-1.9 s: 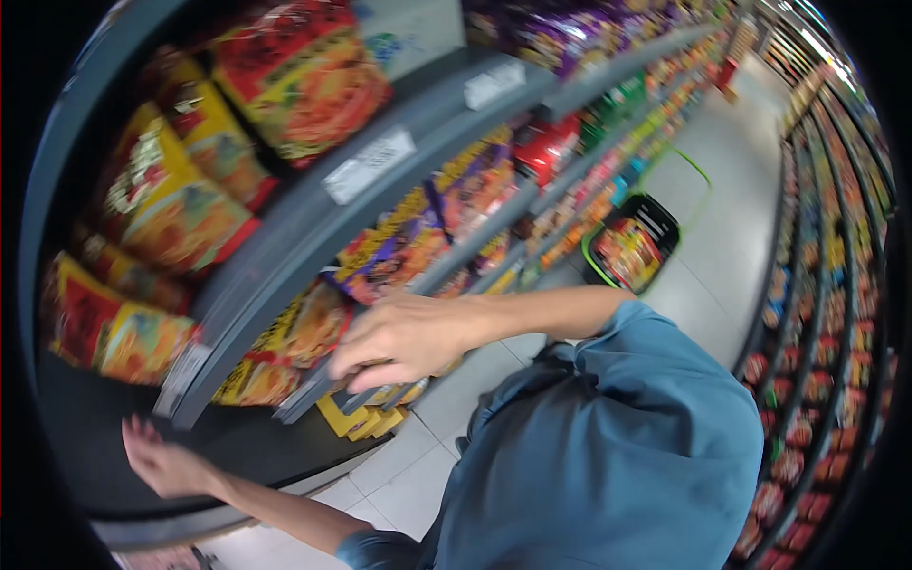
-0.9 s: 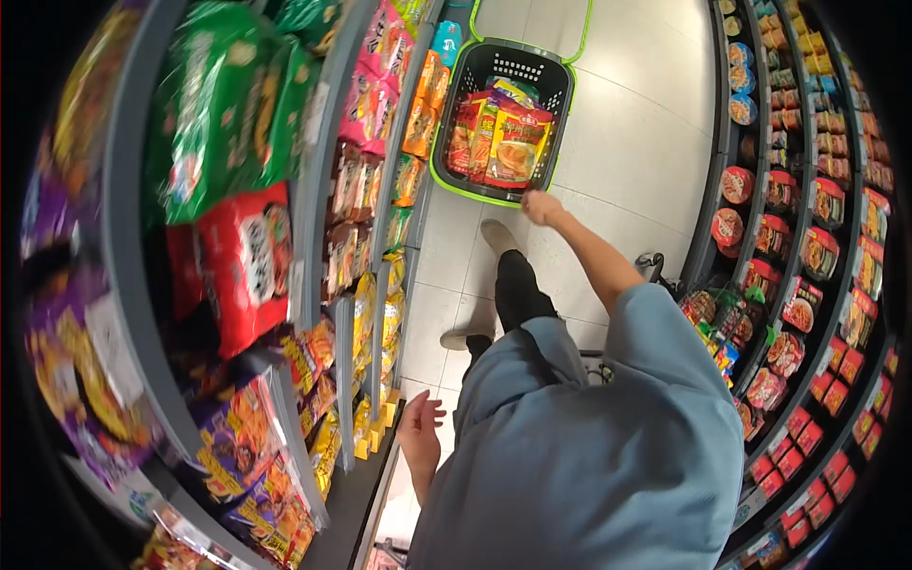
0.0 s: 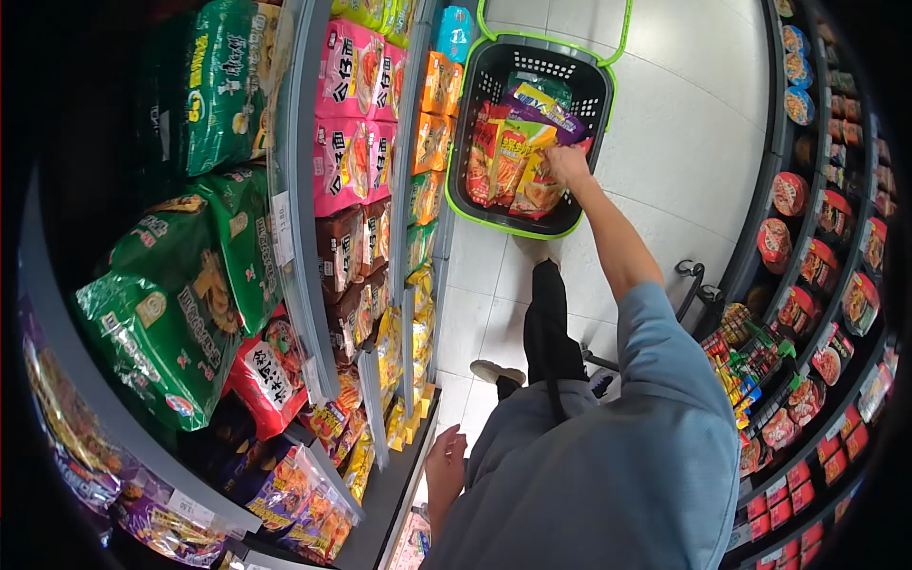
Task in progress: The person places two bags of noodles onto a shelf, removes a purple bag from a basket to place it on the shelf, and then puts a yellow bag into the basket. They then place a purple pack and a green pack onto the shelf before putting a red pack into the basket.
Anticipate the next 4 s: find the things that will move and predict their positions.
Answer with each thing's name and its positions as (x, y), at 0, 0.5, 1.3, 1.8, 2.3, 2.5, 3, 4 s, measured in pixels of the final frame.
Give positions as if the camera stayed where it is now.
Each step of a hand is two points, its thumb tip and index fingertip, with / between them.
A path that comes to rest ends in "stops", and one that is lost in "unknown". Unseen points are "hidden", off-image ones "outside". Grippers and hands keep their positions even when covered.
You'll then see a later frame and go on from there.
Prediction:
yellow noodle pouch with red trim and gold lettering: (543, 181) (511, 314) (378, 499) (362, 498) (360, 491) (364, 491) (365, 496) (316, 569)
left hand: (461, 441)/(457, 429) (463, 451)/(439, 427) (390, 545)/(369, 533) (367, 542)/(355, 529) (360, 538)/(353, 526) (362, 538)/(357, 526) (361, 541)/(357, 528) outside
right hand: (544, 164)/(549, 161) (503, 363)/(497, 359) (382, 529)/(371, 513) (376, 535)/(369, 524) (363, 528)/(361, 515) (363, 524)/(365, 513) (361, 527)/(363, 515) outside

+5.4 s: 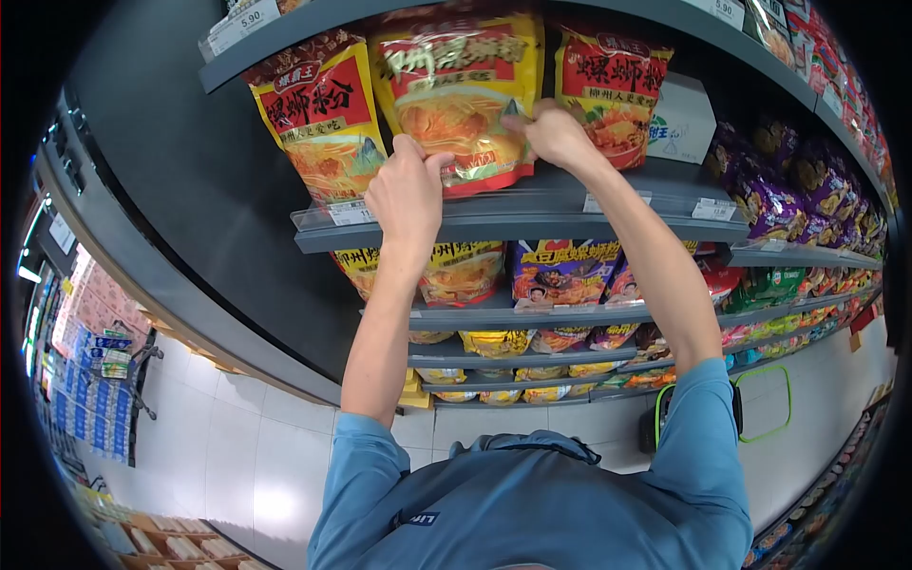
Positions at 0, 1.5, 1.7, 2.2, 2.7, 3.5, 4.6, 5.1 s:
left hand: (446, 155)/(413, 161) (616, 453)/(608, 448) (575, 476)/(564, 478) (548, 483)/(542, 489) (585, 501)/(584, 510) (655, 478)/(650, 483) (647, 495)/(638, 499) (632, 509)/(626, 512)
right hand: (506, 125)/(528, 130) (657, 486)/(654, 490) (663, 488)/(662, 491) (673, 454)/(670, 456) (699, 446)/(696, 446) (710, 465)/(705, 469) (715, 471)/(711, 474) (715, 514)/(710, 517)

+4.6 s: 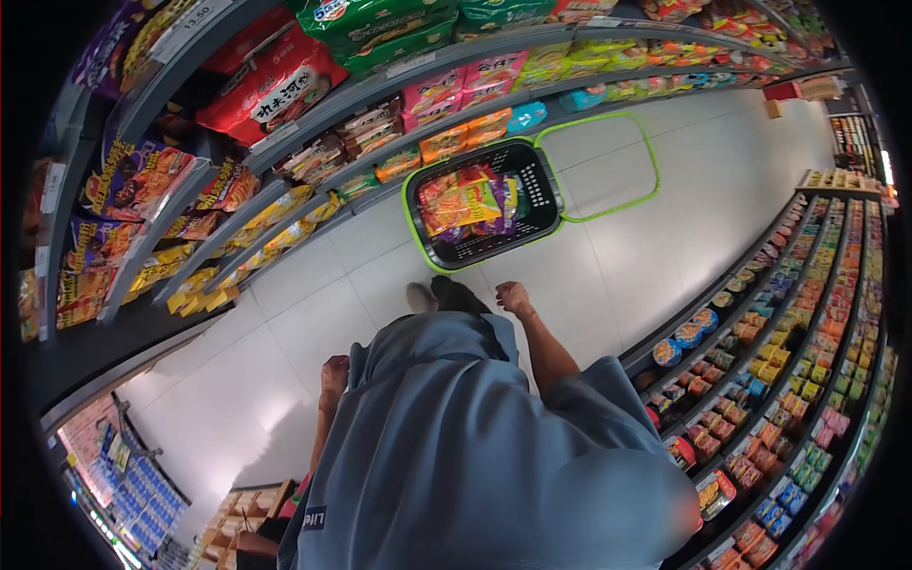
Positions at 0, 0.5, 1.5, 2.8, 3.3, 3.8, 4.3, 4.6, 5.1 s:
left hand: (347, 356)/(347, 358) (356, 366)/(357, 367) (421, 317)/(423, 320) (400, 343)/(404, 347) (436, 367)/(442, 373) (528, 344)/(519, 347) (567, 310)/(551, 316) (581, 252)/(571, 256) (837, 204)/(846, 196)
right hand: (497, 287)/(495, 289) (522, 344)/(519, 346) (585, 329)/(581, 331) (575, 322)/(573, 324) (580, 270)/(576, 270) (646, 316)/(644, 316) (655, 301)/(651, 303) (663, 304)/(660, 305) (691, 266)/(687, 269)

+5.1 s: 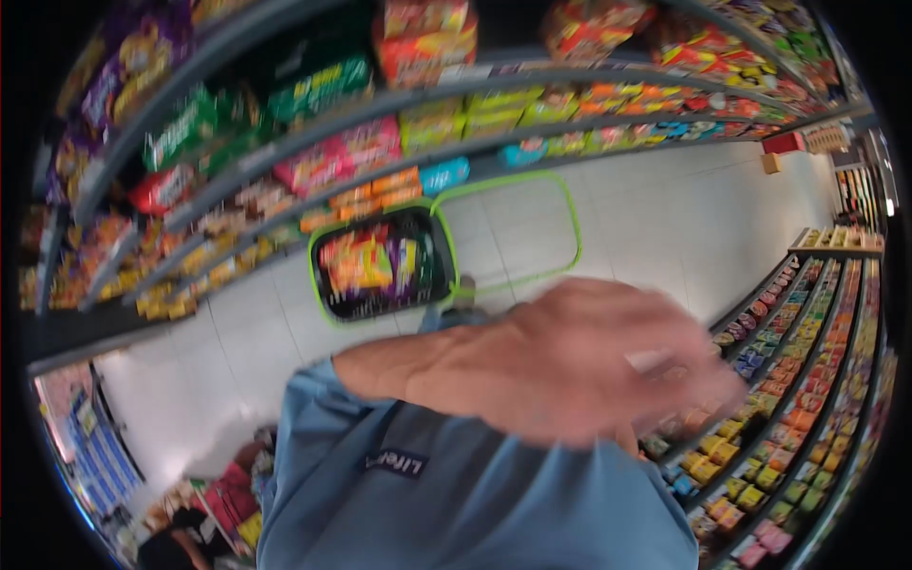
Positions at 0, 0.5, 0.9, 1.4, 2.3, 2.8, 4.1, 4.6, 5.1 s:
left hand: (669, 385)/(706, 371) outside outside/(715, 555) (667, 569)/(674, 561) (359, 410)/(364, 415) (353, 354)/(360, 349) (270, 401)/(276, 402) (276, 405)/(280, 408) (277, 388)/(278, 389)
right hand: (595, 354)/(591, 357) (598, 317)/(597, 317) (572, 377)/(570, 378) (572, 374)/(569, 375) (537, 377)/(537, 377) (527, 367)/(527, 368) (370, 310)/(369, 311) (356, 247)/(357, 265) (345, 256)/(348, 259)

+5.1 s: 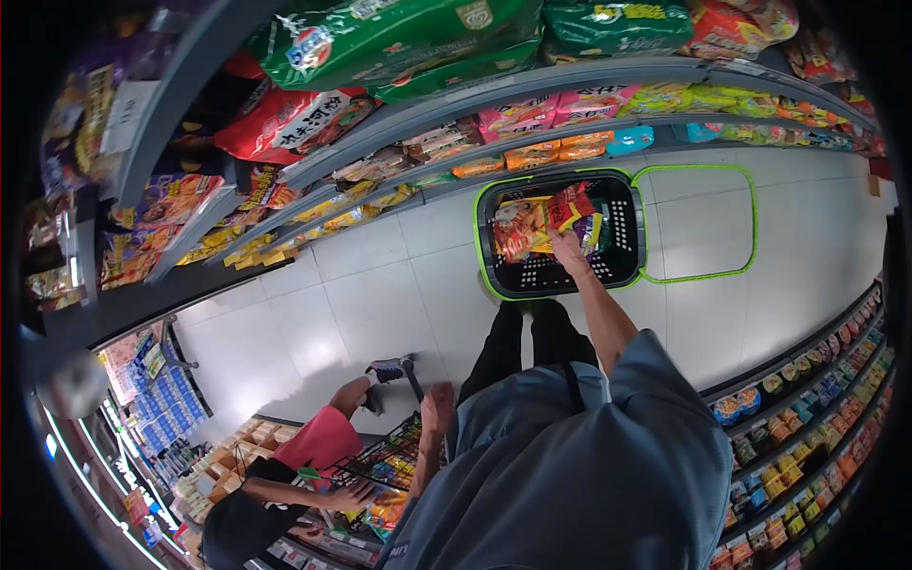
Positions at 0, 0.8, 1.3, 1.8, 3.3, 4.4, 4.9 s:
red and yellow noodle pouch with black lettering: (559, 211) (460, 296) (202, 345) (144, 357) (65, 313) (40, 254) (42, 264)
left hand: (450, 388)/(448, 387) (471, 382)/(440, 339) (234, 437)/(200, 403) (147, 400)/(144, 366) (74, 342)/(74, 321) (44, 263)/(46, 251) (43, 286)/(38, 291)
right hand: (550, 230)/(550, 232) (553, 338)/(524, 264) (277, 408)/(265, 374) (206, 423)/(196, 398) (80, 336)/(79, 310) (46, 263)/(45, 247) (59, 254)/(63, 230)

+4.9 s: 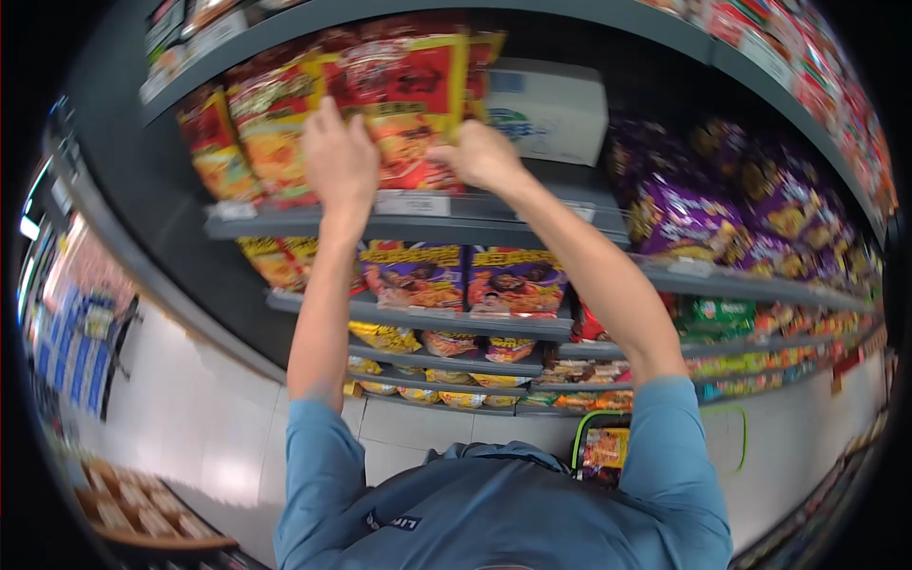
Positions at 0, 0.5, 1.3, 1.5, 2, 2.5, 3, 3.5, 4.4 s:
red and yellow noodle pouch with black lettering: (403, 114) (430, 132) stops
yellow noodle pouch with a green top: (606, 447) (606, 447) (606, 447) (606, 447) (612, 446) (630, 436) (675, 434) (655, 407) (536, 381)
left hand: (356, 116)/(333, 101) (477, 243)/(478, 218) (502, 443)/(499, 438) (461, 462)/(451, 462) (525, 463)/(514, 466) (571, 451)/(561, 452) (629, 437)/(636, 406) (621, 443)/(620, 420) (586, 372)/(592, 398)
right hand: (428, 158)/(453, 158) (540, 333)/(546, 323) (600, 499)/(594, 505) (611, 486)/(608, 488) (619, 453)/(615, 458) (631, 454)/(634, 451) (695, 447)/(690, 440) (663, 439)/(661, 420) (559, 443)/(560, 426)

